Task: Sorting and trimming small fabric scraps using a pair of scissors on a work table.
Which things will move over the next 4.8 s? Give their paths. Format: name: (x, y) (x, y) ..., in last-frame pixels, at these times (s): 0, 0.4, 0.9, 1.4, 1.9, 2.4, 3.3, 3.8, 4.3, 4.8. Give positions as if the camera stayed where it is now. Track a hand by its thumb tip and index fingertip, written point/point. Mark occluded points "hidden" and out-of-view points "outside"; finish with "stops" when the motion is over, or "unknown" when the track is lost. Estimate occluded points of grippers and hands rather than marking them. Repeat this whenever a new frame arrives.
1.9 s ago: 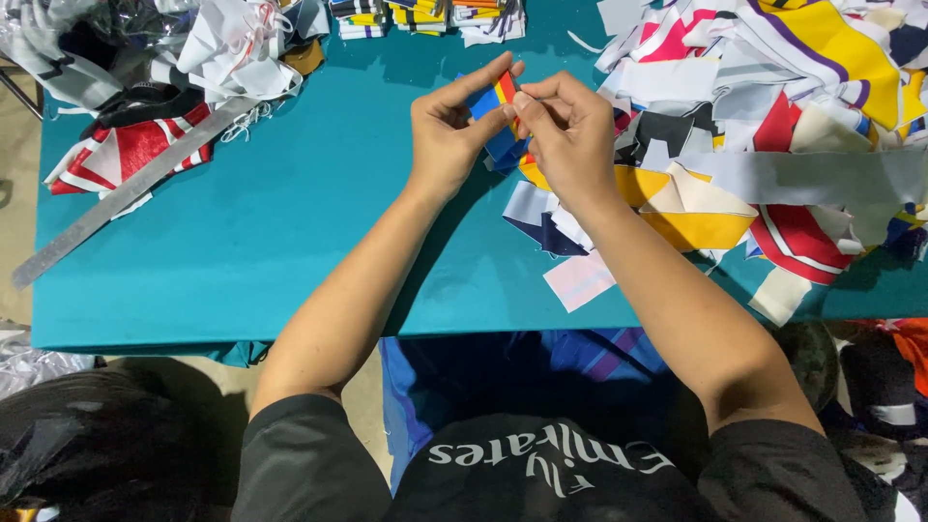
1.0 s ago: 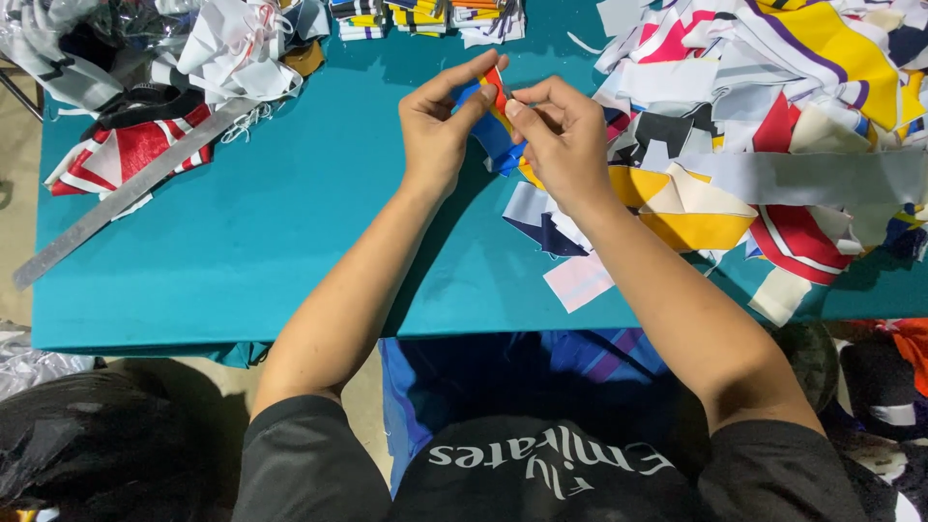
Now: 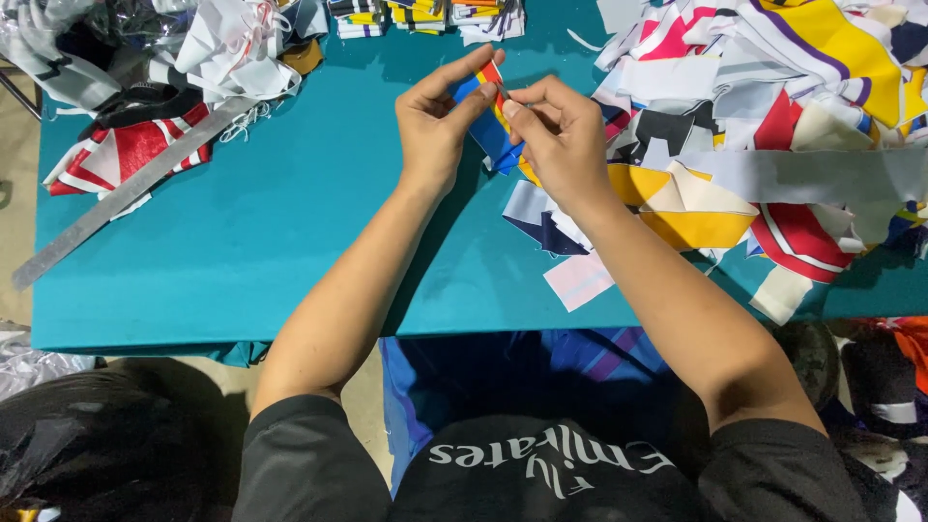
right hand: (506, 106)/(502, 105) (508, 103)/(501, 97) (508, 101)/(500, 93) (502, 103)/(503, 86) (505, 103)/(502, 92) stops

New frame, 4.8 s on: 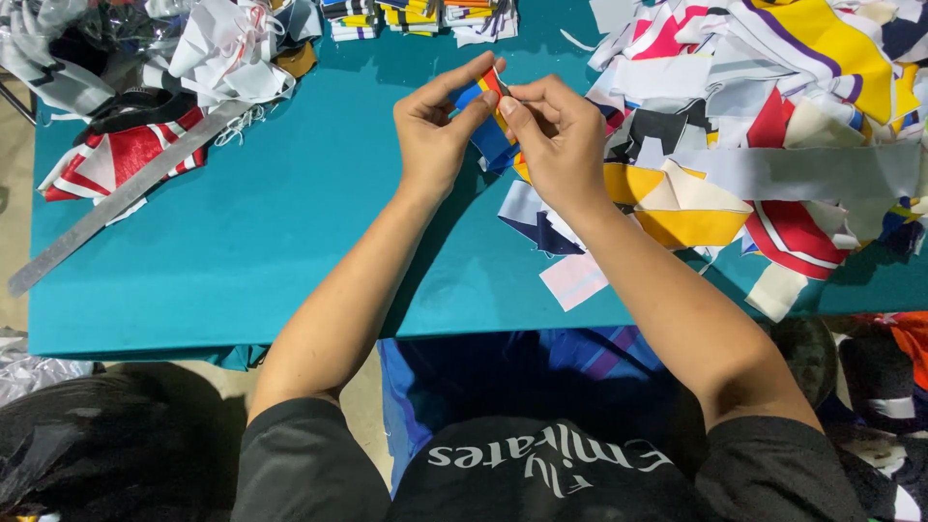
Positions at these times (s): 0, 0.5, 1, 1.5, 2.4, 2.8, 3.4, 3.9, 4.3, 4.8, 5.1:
left hand: (496, 96)/(490, 61) (499, 96)/(494, 61) (499, 97)/(493, 60) (499, 96)/(494, 61) (480, 85)/(477, 55) (488, 88)/(482, 54) (495, 94)/(491, 60) (496, 94)/(494, 61) (504, 100)/(496, 58) (492, 90)/(494, 65) (500, 96)/(494, 62)

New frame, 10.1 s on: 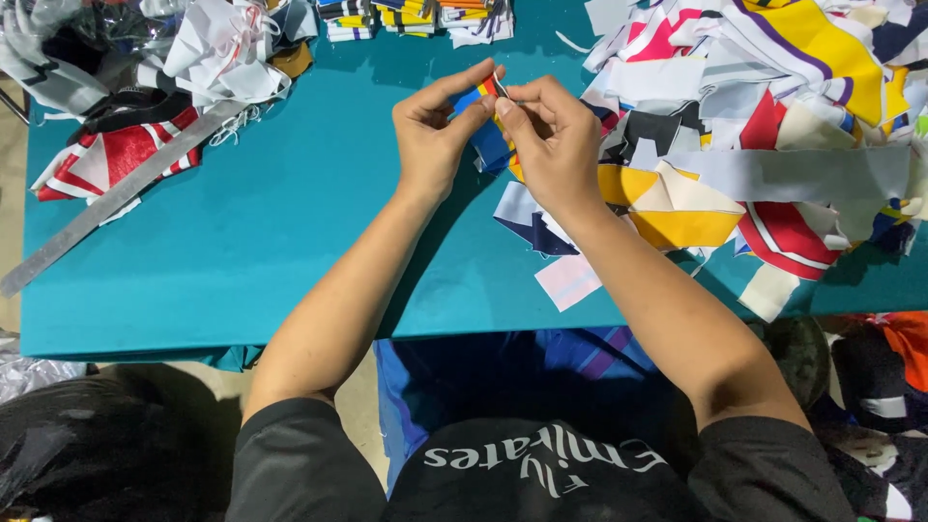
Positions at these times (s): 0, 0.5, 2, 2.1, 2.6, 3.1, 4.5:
small thread snips: (502, 96) (503, 95) (500, 96) (500, 96) (562, 82) (504, 117) (544, 101)
left hand: (497, 101)/(492, 68) (496, 102)/(492, 67) (494, 98)/(489, 62) (494, 98)/(490, 62) (469, 84)/(471, 61) (471, 86)/(488, 73) (480, 99)/(512, 93)
right hand: (498, 105)/(500, 95) (499, 103)/(502, 94) (497, 105)/(499, 96) (497, 105)/(497, 96) (547, 78)/(547, 65) (479, 123)/(488, 96) (515, 92)/(513, 100)

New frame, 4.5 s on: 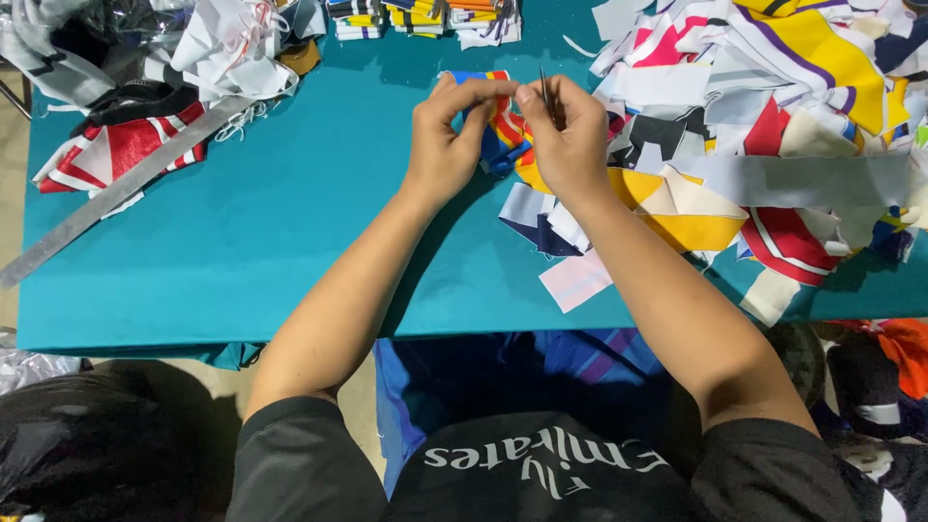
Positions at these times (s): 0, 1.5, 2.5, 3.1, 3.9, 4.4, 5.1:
small thread snips: (550, 101) hidden (572, 96) (564, 102) (540, 109) (560, 82) (541, 103)
left hand: (487, 98)/(518, 93) (548, 187)/(539, 161) (466, 98)/(481, 45) (482, 115)/(486, 81) (481, 87)/(499, 84) (476, 94)/(492, 75) (479, 85)/(492, 73)
right hand: (521, 92)/(518, 100) (477, 151)/(478, 96) (528, 85)/(529, 87) (520, 93)/(520, 91) (495, 118)/(515, 142) (539, 91)/(537, 82) (502, 109)/(502, 112)

